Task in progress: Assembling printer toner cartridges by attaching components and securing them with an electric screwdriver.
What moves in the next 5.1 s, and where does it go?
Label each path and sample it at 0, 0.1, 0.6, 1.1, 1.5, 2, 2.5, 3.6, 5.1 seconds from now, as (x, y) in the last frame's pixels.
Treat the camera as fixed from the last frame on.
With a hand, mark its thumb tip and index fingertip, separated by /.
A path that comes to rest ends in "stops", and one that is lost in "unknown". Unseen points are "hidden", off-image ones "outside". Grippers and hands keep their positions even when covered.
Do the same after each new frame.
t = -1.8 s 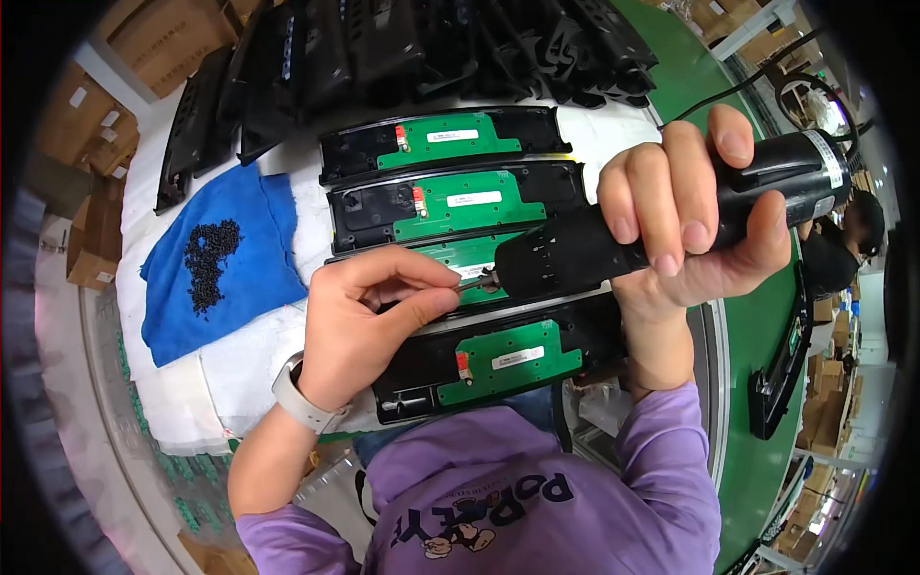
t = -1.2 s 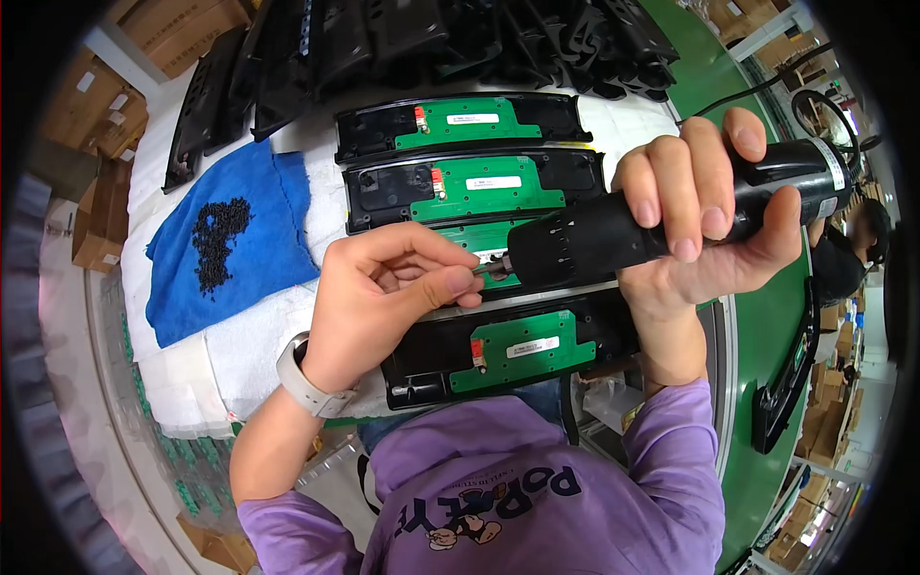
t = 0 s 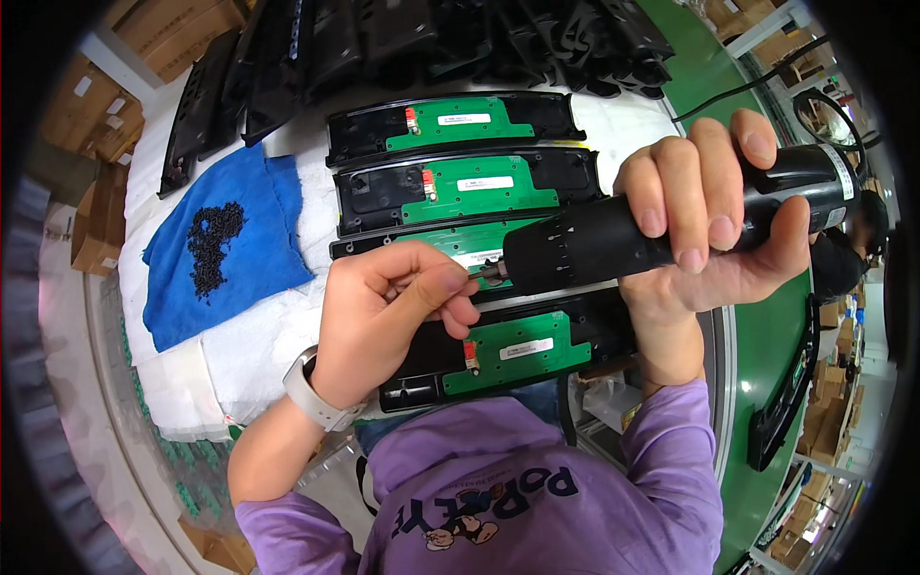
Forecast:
black electric screwdriver: (676, 223) (682, 210) (742, 217) (706, 283) (698, 268) (693, 280) (697, 318) (706, 176) (706, 176)
black panel with green board: (467, 247) (467, 247) (467, 247) (467, 247) (467, 247) (467, 247) (467, 247) (509, 225) (483, 163)
black panel with green board: (510, 352) (510, 352) (536, 321) (528, 321) (527, 316) (528, 316) (525, 316) (515, 325) (515, 325)
left hand: (456, 271)/(466, 287) (465, 262)/(475, 283) (521, 347)/(522, 270) (486, 384)/(497, 334) (484, 376)/(494, 331) (486, 374)/(495, 328) (491, 372)/(494, 329) (445, 293)/(432, 214) (384, 239)/(343, 166)
right hand: (812, 226)/(770, 154) (812, 212)/(768, 139) (815, 260)/(754, 180) (699, 399)/(673, 290) (662, 384)/(650, 291) (650, 393)/(643, 300) (639, 432)/(632, 346) (621, 256)/(599, 190) (588, 194)/(587, 114)

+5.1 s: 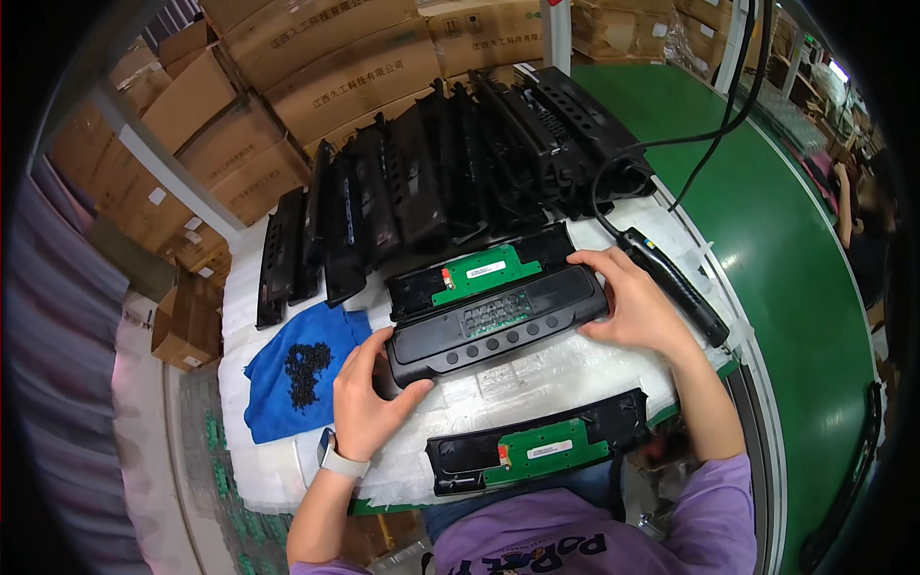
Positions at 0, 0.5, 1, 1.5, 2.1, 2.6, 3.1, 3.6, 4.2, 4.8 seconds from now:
black panel with green board: hidden (498, 339) (486, 289) (495, 271) (482, 282) (482, 282) (482, 282) (482, 282) (482, 282) hidden
black panel with green board: (497, 322) (493, 315) (483, 269) (491, 253) (484, 265) stops
black panel with green board: (539, 446) (539, 446) (539, 446) (543, 433) (505, 328) (505, 326) stops
black plastic button panel: hidden hidden hidden hidden hidden (546, 94) (472, 85) (496, 385) (510, 383) (509, 380)
black plastic button panel: hidden hidden hidden hidden hidden hidden (480, 102) (504, 434) (509, 454) (515, 433)
left hand: (427, 385)/(393, 334) (415, 374)/(390, 327) (399, 321)/(376, 297) (529, 486)/(555, 441) (495, 378)/(508, 340) (473, 369)/(492, 338) (484, 365)/(487, 334) (449, 459)/(459, 442) (473, 495)/(474, 480) (383, 489)/(379, 471)
right hand: (590, 329)/(577, 259) (591, 326)/(577, 263) (568, 287)/(571, 213) (583, 258)/(593, 194) (573, 232)/(571, 200) (542, 124)/(552, 121) (541, 160)/(550, 141) (592, 430)/(589, 411) (598, 371)/(593, 346) (572, 455)/(566, 418)

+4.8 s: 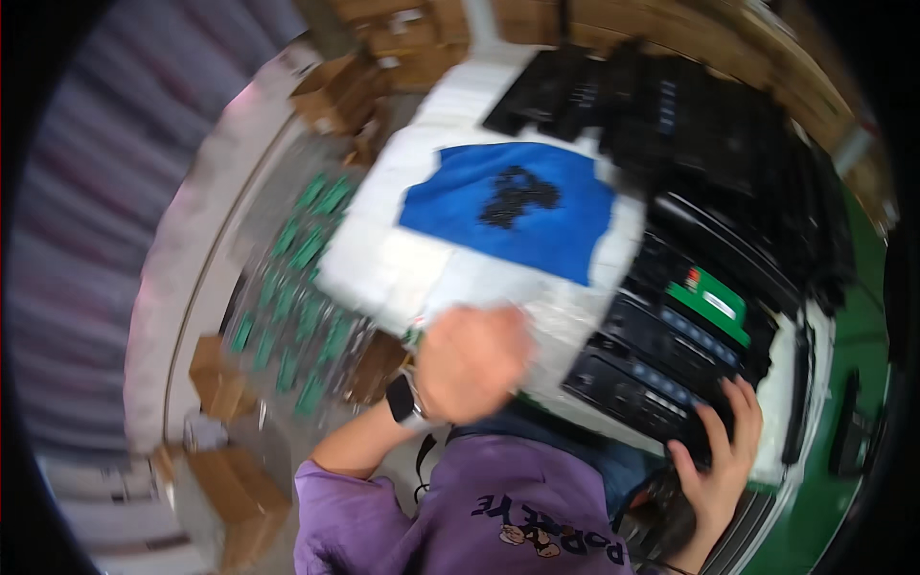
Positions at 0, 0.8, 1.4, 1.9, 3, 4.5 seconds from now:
green circuit board: hidden hidden hidden (403, 368) (660, 398) (662, 406)
green circuit board: hidden hidden hidden (388, 357) (556, 328) (685, 344)
left hand: (502, 362)/(520, 343) (360, 290)/(347, 275) (334, 272)/(316, 270) (421, 396)/(403, 333) (560, 339)/(576, 327) (625, 334)/(652, 299)
right hand: (679, 449)/(707, 416) (501, 407)/(492, 387) (479, 411)/(473, 397) (442, 442)/(456, 383) (652, 433)/(665, 407) (696, 384)/(705, 365)

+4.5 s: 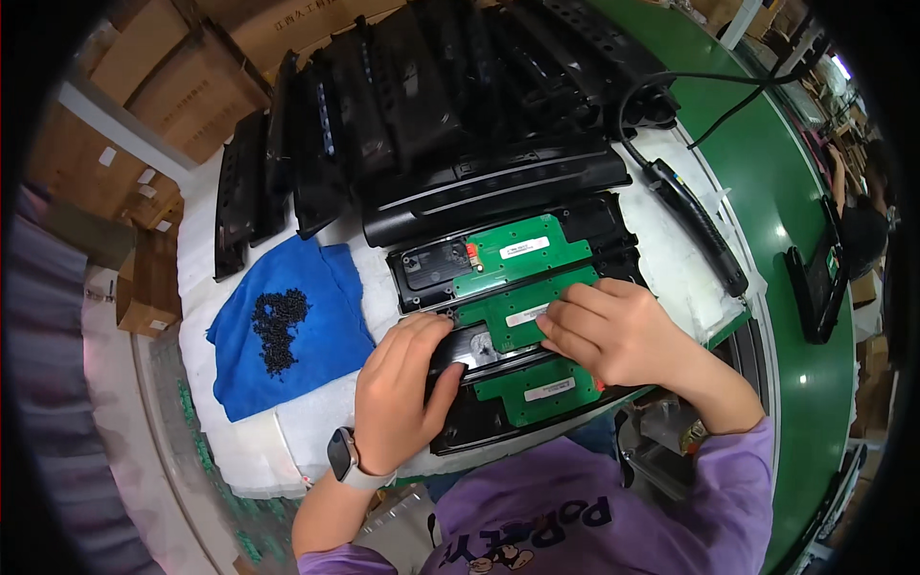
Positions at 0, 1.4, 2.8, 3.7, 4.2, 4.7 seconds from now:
black electric screwdriver: (700, 227) (682, 199) (615, 105) (629, 113) (543, 86) (503, 97)
handful of small black screws: hidden (269, 321) (432, 294) (464, 309) (376, 297) (387, 288)
left hand: (454, 365)/(446, 322) (277, 324)/(271, 324) (418, 287)/(433, 283) (462, 315)/(463, 304) (360, 268)/(377, 250) (367, 262)/(404, 269)
right hand: (570, 339)/(561, 319) (672, 206)/(684, 173) (799, 40)/outside (707, 12)/(527, 10) (469, 110)/(452, 93) (425, 145)/(435, 139)

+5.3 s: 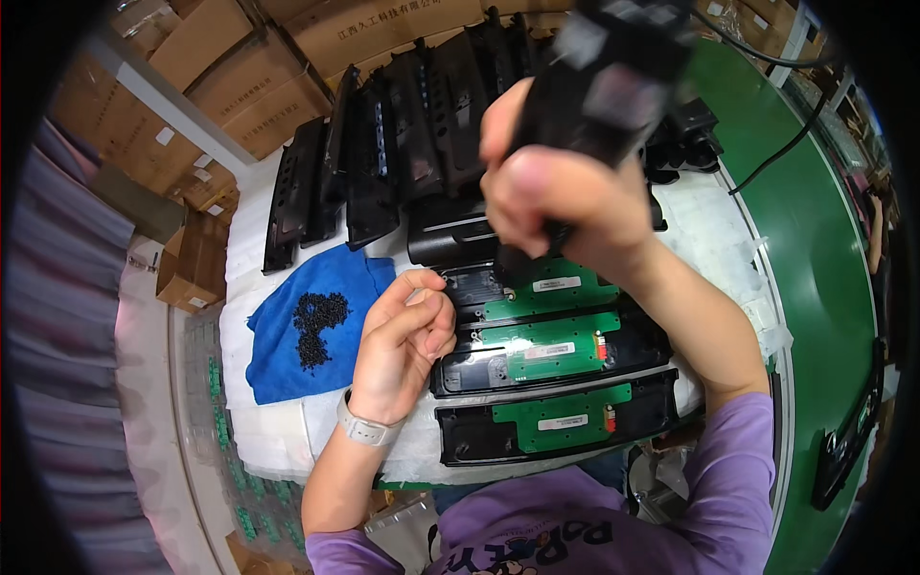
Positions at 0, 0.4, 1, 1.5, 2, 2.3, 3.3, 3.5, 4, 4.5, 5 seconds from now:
black electric screwdriver: (575, 137) (629, 161) (626, 181) (529, 195) (480, 240) (543, 188) (609, 180) (615, 184) (618, 179) (608, 261) (585, 234)
handful of small black screws: (434, 295) (467, 318) (467, 314) (417, 318) (419, 300) (421, 289) (469, 314) (472, 314) (411, 313) (416, 301) (422, 288)
left hand: (436, 295)/(447, 287) (455, 314)/(458, 316) (457, 310)/(475, 323) (407, 283)/(426, 268) (406, 274)/(425, 287) (426, 282)/(431, 280) (462, 320)/(465, 300) (464, 319)/(468, 302) (402, 277)/(422, 270) (405, 272)/(429, 275) (428, 280)/(432, 274)
right hand: (515, 164)/(489, 149) (731, 63)/(572, 33) (689, 91)/(572, 85) (454, 262)/(455, 218) (419, 342)/(410, 287) (471, 277)/(461, 238) (703, 83)/(565, 62) (692, 92)/(567, 79) (541, 272)/(527, 214) (516, 346)/(519, 314) (513, 345)/(508, 294)

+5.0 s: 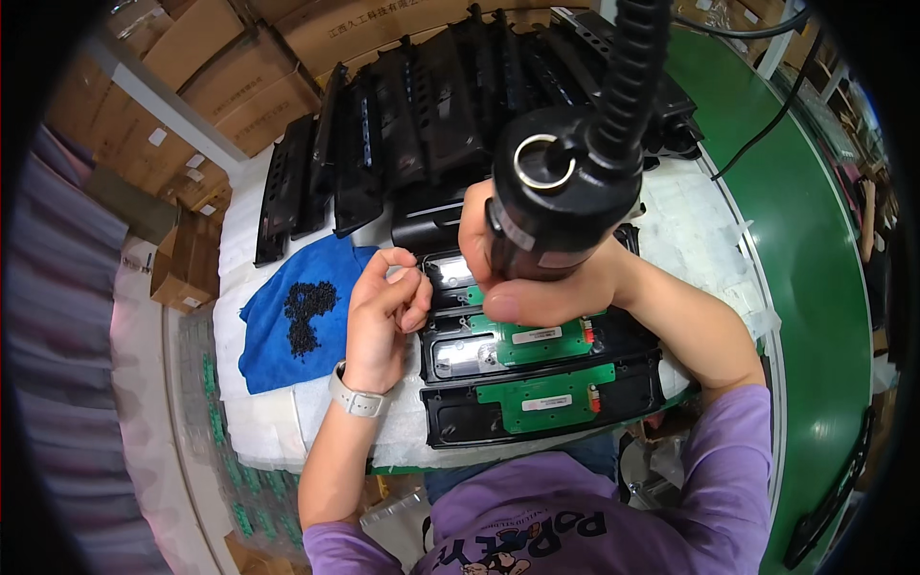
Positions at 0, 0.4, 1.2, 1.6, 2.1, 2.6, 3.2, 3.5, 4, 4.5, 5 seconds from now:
black electric screwdriver: (553, 208) (598, 198) (626, 182) (616, 171) (555, 166) (530, 211) (614, 179) (612, 185) (610, 169) (574, 154) (534, 170)
handful of small black screws: (407, 273) (426, 281) (472, 302) hidden hidden hidden (472, 306) (476, 312) (458, 296) (440, 280) (424, 265)
left hand: (412, 265)/(416, 260) (424, 269)/(432, 281) (467, 301)/(472, 312) (488, 330)/(486, 321) (484, 312)/(489, 327) (476, 313)/(475, 294) (464, 311)/(464, 299) (471, 320)/(468, 303) (456, 301)/(452, 284) (365, 266)/(365, 251) (402, 265)/(424, 260)
right hand: (487, 315)/(481, 268) (521, 309)/(506, 252) (705, 138)/(600, 110) (655, 92)/(566, 93) (504, 212)/(494, 193) (466, 300)/(475, 261) (691, 129)/(587, 102) (686, 125)/(586, 104) (639, 80)/(587, 104) (506, 191)/(500, 166) (460, 260)/(473, 222)

